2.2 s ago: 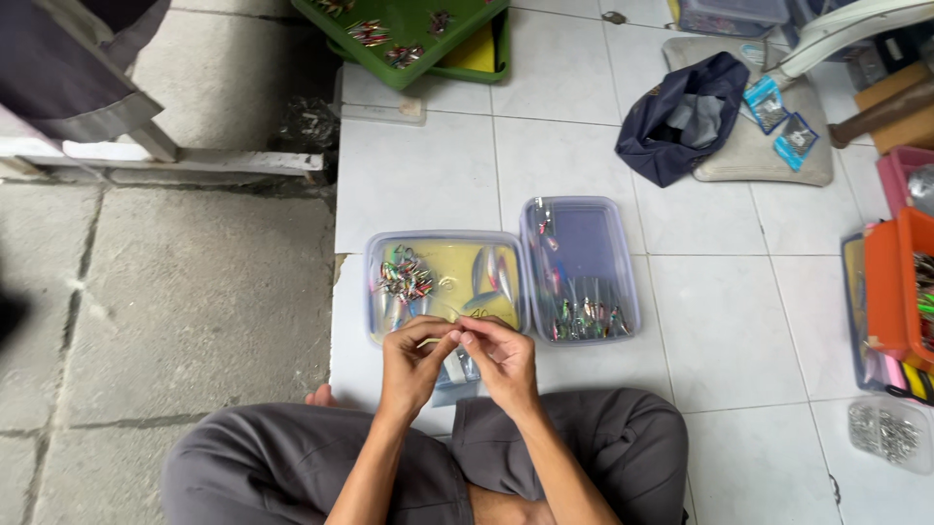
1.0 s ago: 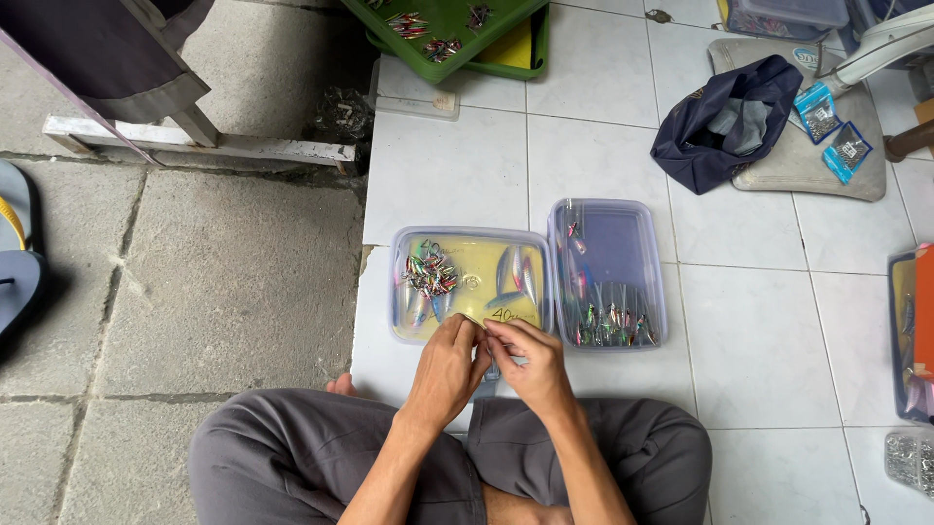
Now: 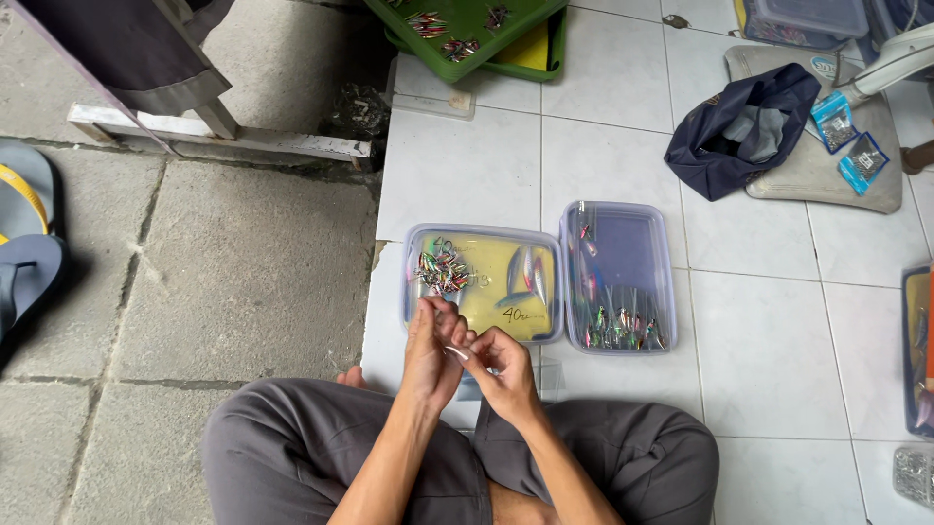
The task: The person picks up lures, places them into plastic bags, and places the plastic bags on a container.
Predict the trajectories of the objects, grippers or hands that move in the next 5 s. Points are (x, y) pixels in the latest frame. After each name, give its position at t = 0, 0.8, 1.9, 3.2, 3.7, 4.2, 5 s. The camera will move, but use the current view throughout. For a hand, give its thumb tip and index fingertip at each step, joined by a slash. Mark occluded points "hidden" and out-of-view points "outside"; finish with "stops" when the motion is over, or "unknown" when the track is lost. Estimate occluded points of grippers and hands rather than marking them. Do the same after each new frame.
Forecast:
small clear plastic bags: (454, 350) (450, 351) (441, 343) (410, 343) (405, 338) (409, 338) (414, 336)
small tangle of colorful lures: hidden hidden hidden hidden (457, 281) (478, 297) (504, 298)
left hand: (422, 298)/(447, 306) (417, 302)/(437, 319) (400, 301)/(422, 316) (360, 294)/(384, 312) (357, 293)/(386, 309) (364, 290)/(392, 307) (373, 289)/(400, 307)
right hand: (461, 352)/(472, 354) (465, 354)/(467, 362) (468, 359)/(443, 353) (442, 381)/(420, 349) (460, 295)/(461, 291) (487, 301)/(491, 294) (510, 293)/(512, 288)

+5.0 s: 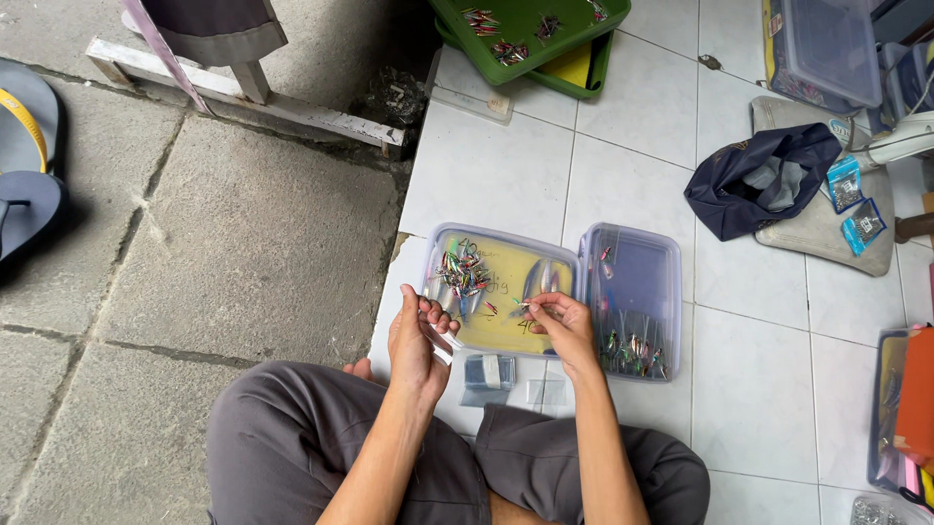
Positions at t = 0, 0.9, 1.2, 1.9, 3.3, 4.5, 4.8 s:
small clear plastic bags: (438, 337) (484, 354) (485, 353) (490, 361) stops
small tangle of colorful lures: (522, 309) (531, 342) (532, 340) (536, 359) stops
left hand: (403, 284)/(427, 306) (528, 353)/(527, 337) (522, 351)/(522, 342) (533, 354)/(532, 348) (536, 357)/(535, 353) (528, 355)/(527, 354) (528, 354)/(527, 358)
right hand: (529, 305)/(531, 300) (543, 337)/(543, 332) (547, 336)/(545, 330) (542, 350)/(538, 344) (549, 355)/(543, 347) (546, 369)/(544, 357) (544, 368)/(550, 360)

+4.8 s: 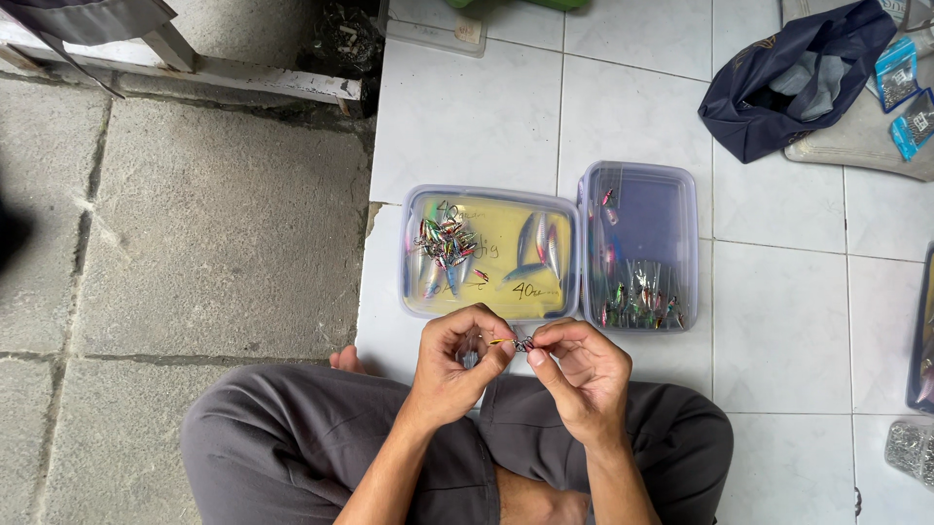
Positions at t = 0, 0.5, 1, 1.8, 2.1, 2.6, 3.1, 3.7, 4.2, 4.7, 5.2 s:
small clear plastic bags: (468, 353) (471, 355) (469, 355) (468, 355) (466, 355) (463, 355) (466, 354) (472, 336) (477, 324) (481, 327) (482, 332)
small tangle of colorful lures: (521, 344) (526, 343) (519, 344) (518, 346) (518, 346) (517, 343) (520, 345) (536, 309) (529, 311) (525, 316) (525, 322)
left hand: (513, 340)/(511, 344) (519, 348)/(515, 345) (515, 347)/(511, 344) (514, 349)/(510, 347) (512, 350)/(511, 348) (512, 344)/(509, 348) (509, 352)/(514, 351) (483, 312)/(490, 308) (507, 308)/(506, 304) (522, 314)/(524, 319) (532, 324)/(530, 316)
right hand: (533, 352)/(540, 342) (535, 348)/(546, 342) (535, 350)/(538, 339) (528, 346)/(540, 337) (528, 345)/(541, 339) (530, 342)/(541, 349) (527, 343)/(542, 336) (545, 307)/(551, 279) (537, 312)/(558, 304) (519, 323)/(528, 309) (527, 323)/(527, 314)

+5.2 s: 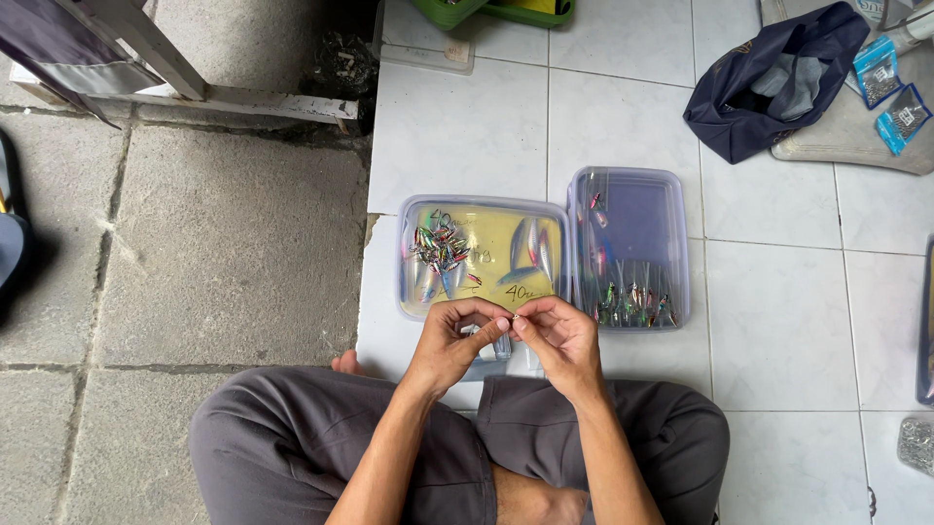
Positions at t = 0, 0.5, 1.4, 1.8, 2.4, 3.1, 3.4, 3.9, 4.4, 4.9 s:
small clear plastic bags: (471, 330) (477, 336) (454, 322) (436, 329) (454, 307) (462, 312) (468, 315) (465, 316) (466, 319) (452, 310)
small tangle of colorful lures: (512, 319) (517, 321) (521, 316) (474, 348) (516, 329) (486, 343) (484, 345) (472, 353) (475, 345) (479, 335)
left hand: (518, 320)/(516, 313) (524, 334)/(519, 315) (494, 303)/(496, 302) (395, 277)/(425, 293) (458, 296)/(451, 271) (459, 302)/(458, 287) (480, 312)/(469, 297) (474, 303)/(451, 304) (475, 303)/(452, 304) (465, 293)/(456, 290)
right hand: (514, 320)/(515, 312) (522, 311)/(522, 303) (528, 312)/(525, 307) (480, 344)/(481, 344) (526, 326)/(522, 323) (494, 354)/(496, 346) (495, 350)/(496, 344) (478, 357)/(478, 350) (481, 347)/(485, 344) (484, 332)/(483, 330)

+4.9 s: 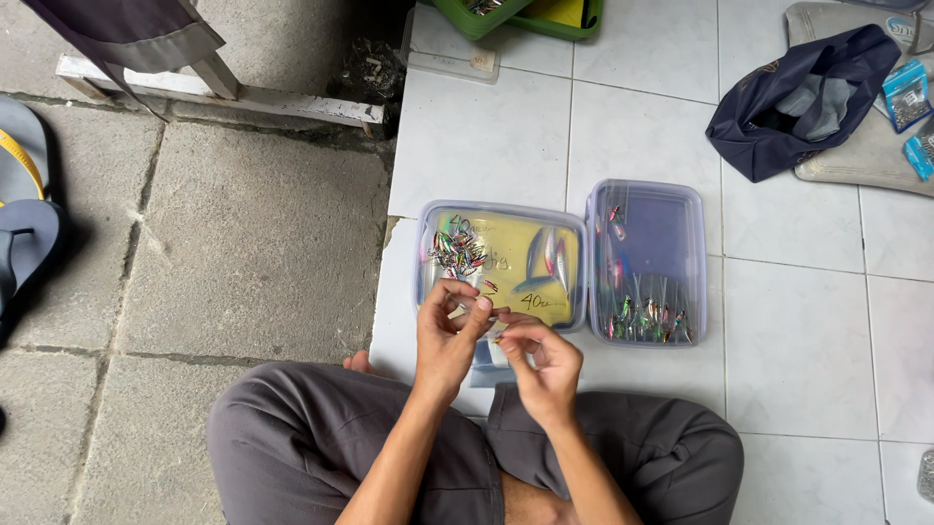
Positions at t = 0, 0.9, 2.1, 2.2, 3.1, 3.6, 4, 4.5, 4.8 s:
small clear plastic bags: (470, 314) (465, 313) (469, 311) (474, 315) (468, 336) (468, 330) (469, 333) (473, 333) (483, 314)
small tangle of colorful lures: (496, 340) (527, 302) stops
left hand: (483, 297)/(475, 295) (450, 285)/(463, 288) (496, 308)/(467, 260) (491, 311)/(479, 269) (436, 286)/(459, 304) (432, 287)/(459, 308) (442, 288)/(463, 297) (448, 289)/(468, 306) (477, 302)/(478, 281)
right hand: (502, 337)/(501, 335) (528, 317)/(529, 310) (505, 327)/(507, 333) (481, 344)/(487, 350) (472, 341)/(491, 335) (475, 337)/(478, 343) (467, 347)/(474, 349) (475, 343)/(487, 353) (485, 326)/(498, 309)

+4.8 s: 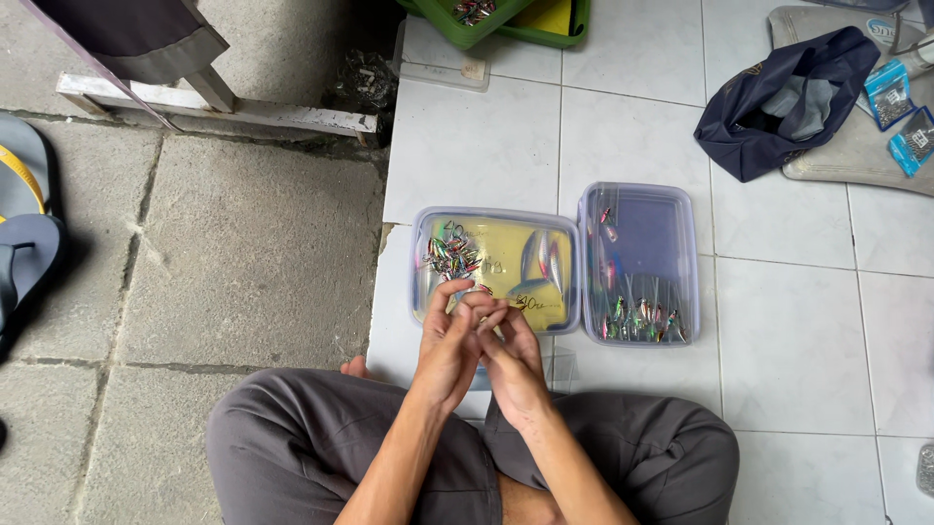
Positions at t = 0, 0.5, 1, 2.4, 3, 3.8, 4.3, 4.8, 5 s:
small clear plastic bags: (476, 315) (487, 322) (463, 343) (441, 331) stops
small tangle of colorful lures: (521, 302) (521, 302) (521, 302) (504, 324) (464, 354) (452, 347) (444, 341) hidden hidden
left hand: (468, 303)/(470, 283) (494, 321)/(497, 293) (433, 293)/(451, 296) (401, 288)/(417, 288) (402, 289)/(417, 290) (410, 291)/(425, 295) (401, 290)/(420, 291) (412, 289)/(436, 296) (402, 287)/(430, 293)
right hand: (478, 327)/(491, 311) (492, 330)/(511, 302) (460, 347)/(482, 321) (506, 333)/(516, 329) (473, 356)/(468, 351) (459, 349)/(467, 348) (462, 346)/(455, 344) (466, 355)/(440, 328) (479, 354)/(448, 348)

